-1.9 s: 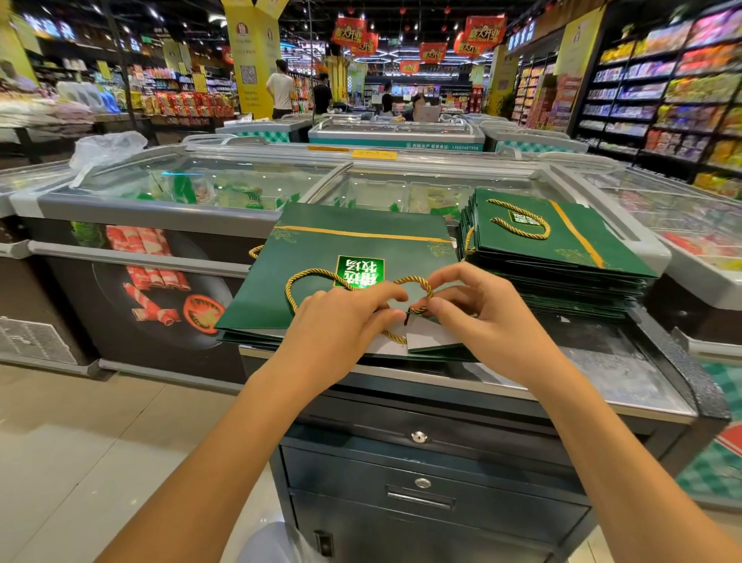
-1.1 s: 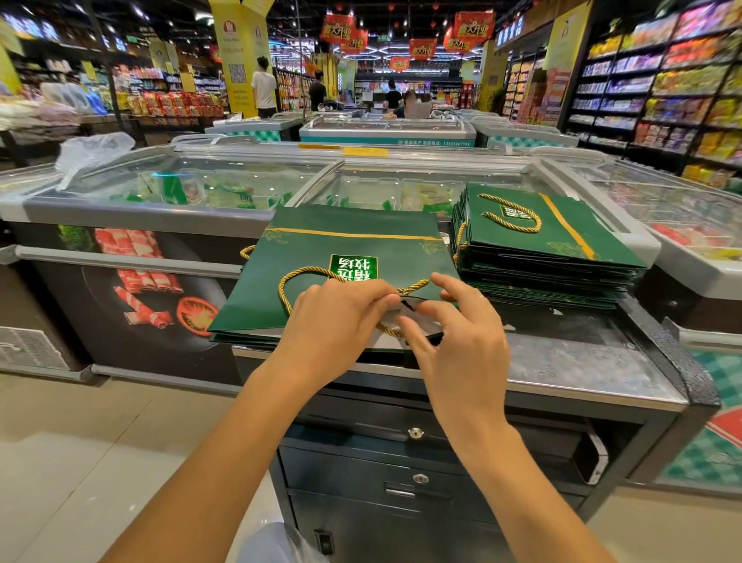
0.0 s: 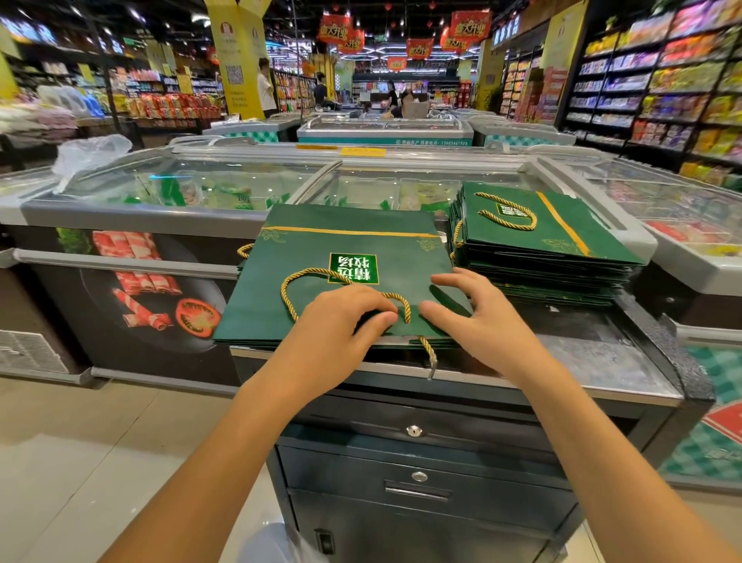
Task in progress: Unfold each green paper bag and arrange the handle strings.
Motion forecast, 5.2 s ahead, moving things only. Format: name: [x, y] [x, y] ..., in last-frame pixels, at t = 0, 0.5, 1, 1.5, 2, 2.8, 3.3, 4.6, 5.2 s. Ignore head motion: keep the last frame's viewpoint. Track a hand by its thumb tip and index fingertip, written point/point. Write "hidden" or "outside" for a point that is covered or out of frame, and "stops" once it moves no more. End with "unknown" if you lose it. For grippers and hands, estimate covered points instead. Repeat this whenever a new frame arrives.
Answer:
green paper bag with gold rope handles: [342, 269] [349, 269] [348, 270] [350, 269] [351, 267] [352, 240] [418, 123] [342, 275] [350, 276]
left hand: [388, 314]/[395, 305] [373, 292]/[373, 289] [336, 231]/[335, 233] [318, 225]/[318, 225] [272, 283]/[253, 266] [214, 193]/[239, 189] [324, 269]/[336, 281] [253, 294]/[260, 273] [369, 294]/[368, 280]
right hand: [424, 305]/[430, 278] [420, 310]/[434, 282] [421, 312]/[437, 281] [420, 312]/[438, 278] [443, 301]/[444, 281] [348, 263]/[320, 205] [470, 143]/[448, 143] [430, 285]/[461, 288] [422, 311]/[460, 291]

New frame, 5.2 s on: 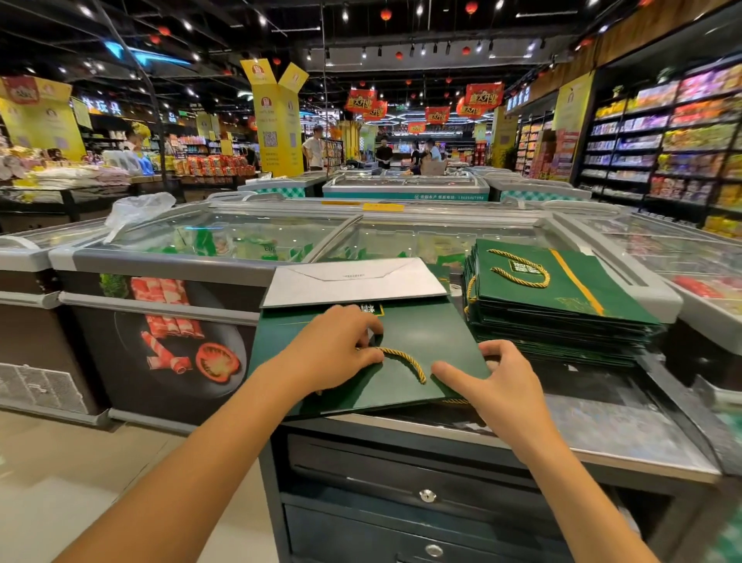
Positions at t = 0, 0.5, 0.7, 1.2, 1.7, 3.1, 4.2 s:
green paper bag with gold rope handles: [365, 329] [372, 334] [373, 340] [371, 340] [369, 336] [387, 90] [375, 249]
left hand: [382, 347]/[382, 333] [374, 334]/[367, 337] [370, 322]/[383, 315] [358, 288]/[365, 288] [345, 237]/[349, 230] [268, 116]/[312, 109] [291, 247]/[305, 234]
right hand: [435, 366]/[473, 346] [438, 366]/[473, 341] [438, 367]/[466, 339] [438, 368]/[467, 340] [439, 368]/[467, 339] [446, 132]/[459, 58] [449, 283]/[478, 257]

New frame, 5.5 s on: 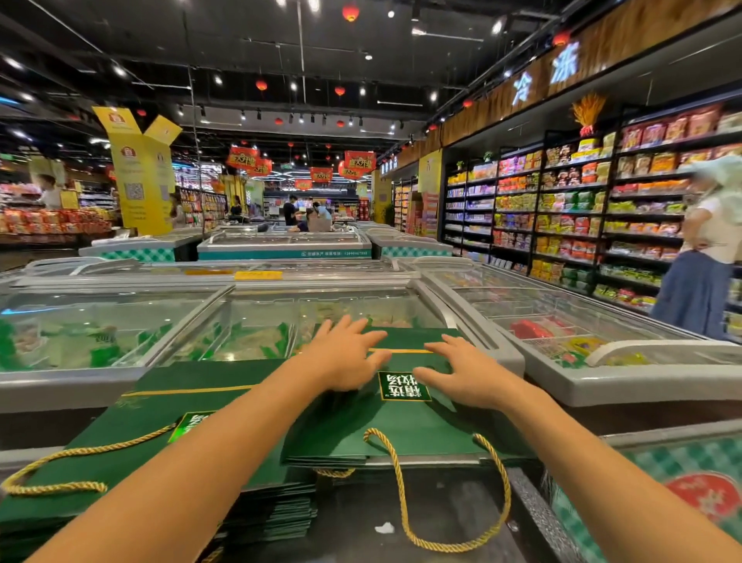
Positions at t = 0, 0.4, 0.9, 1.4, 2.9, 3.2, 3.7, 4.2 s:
green paper bag with gold rope handles: [185, 424] [185, 424] [185, 424] [185, 424] [185, 424] [176, 478] stops
left hand: [390, 348]/[387, 325] [400, 370]/[396, 351] [399, 373]/[396, 354] [317, 371]/[317, 360] outside [81, 499]/[88, 460] [148, 499]/[150, 501] [203, 551]/[216, 552]
right hand: [413, 367]/[424, 339] [408, 377]/[413, 352] [408, 382]/[412, 357] [347, 370]/[351, 357] outside/[216, 542] outside/[227, 562] outside outside

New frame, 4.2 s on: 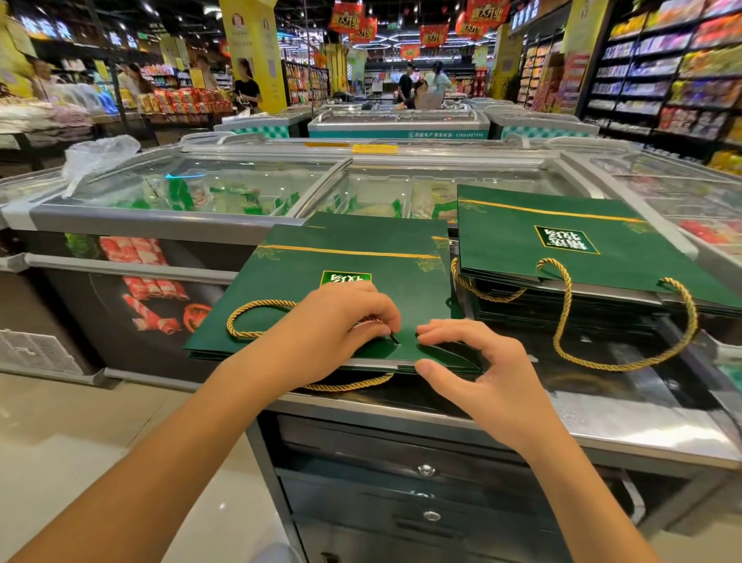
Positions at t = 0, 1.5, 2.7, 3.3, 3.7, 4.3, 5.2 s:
left hand: [387, 328]/[397, 330] [395, 318]/[407, 319] [349, 299]/[362, 276] [334, 270]/[336, 272] [324, 223]/[327, 222] [276, 270]/[272, 266] [271, 278]/[272, 253]
right hand: [421, 369]/[420, 344] [422, 351]/[428, 344] [428, 324]/[416, 311] [416, 351]/[409, 322] [416, 352]/[411, 321] stops

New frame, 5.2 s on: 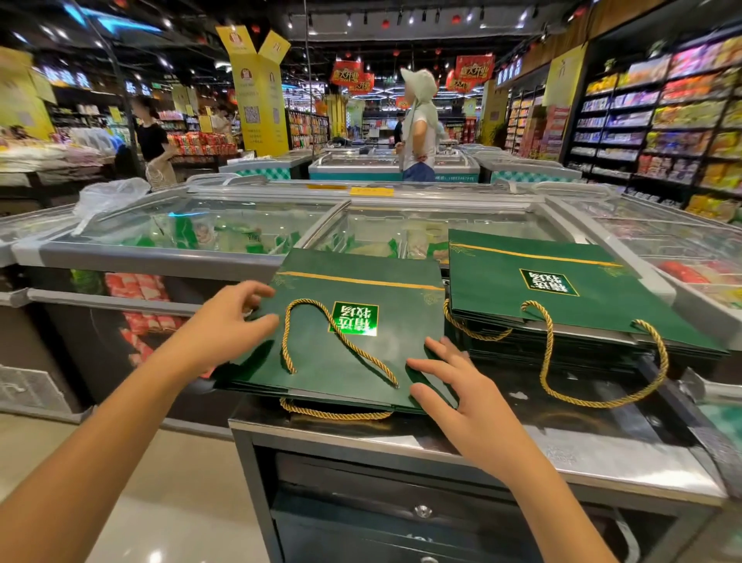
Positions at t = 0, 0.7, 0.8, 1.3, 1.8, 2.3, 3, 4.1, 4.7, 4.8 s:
green paper bag with gold rope handles: [351, 322] [349, 325] [348, 326] [319, 209] [341, 282] [339, 329] [327, 340] [325, 341] [329, 311] [322, 270]
left hand: [276, 318]/[278, 294] [241, 350]/[248, 343] [241, 345]/[246, 339] [273, 330]/[295, 334] [252, 346]/[261, 320] [233, 344]/[242, 338] [270, 389]/[250, 354] [263, 384]/[249, 348] [209, 311]/[254, 298] [229, 304]/[260, 291]
right hand: [411, 386]/[402, 356] [318, 397]/[335, 324] [308, 393]/[318, 315] [381, 258]/[358, 259] [396, 308]/[396, 297] [373, 403]/[386, 406] [318, 378]/[319, 375] [334, 262]/[337, 263] [338, 332]/[301, 270] [359, 292]/[328, 234]

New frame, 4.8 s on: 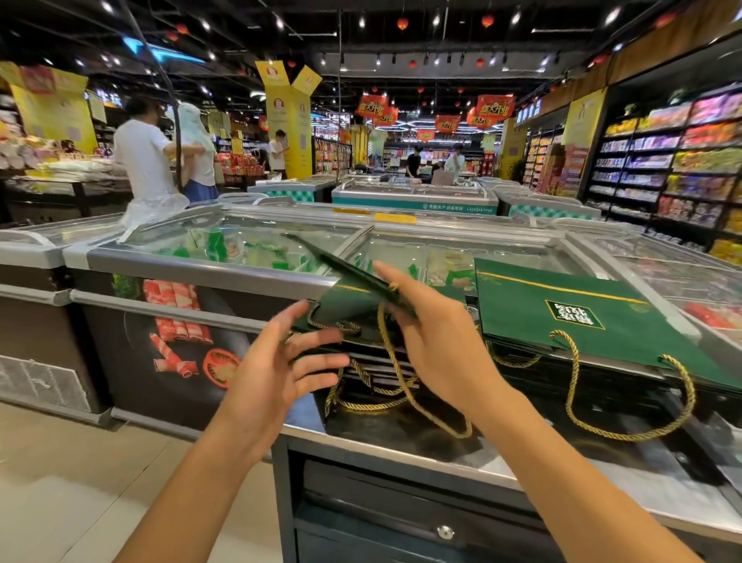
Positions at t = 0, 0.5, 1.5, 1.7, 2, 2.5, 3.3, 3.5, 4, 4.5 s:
green paper bag with gold rope handles: [371, 288] [418, 257] [512, 262] [573, 270] [601, 292] [587, 305] [577, 312] stops
left hand: [286, 313]/[311, 303] [354, 351]/[337, 331] [446, 271]/[432, 246] [508, 274]/[487, 252] [535, 290]/[512, 271] [517, 300]/[497, 279] [548, 315]/[545, 295] [547, 317]/[544, 296] [486, 287]/[487, 288] [333, 330]/[340, 316]
right hand: [402, 310]/[380, 256] [482, 260]/[474, 256] [609, 289]/[623, 258] [669, 297]/[680, 275] [693, 324]/[699, 308] [672, 336]/[676, 326] [559, 322]/[562, 301] [560, 324]/[564, 303] [535, 291]/[536, 284] [396, 346]/[408, 341]

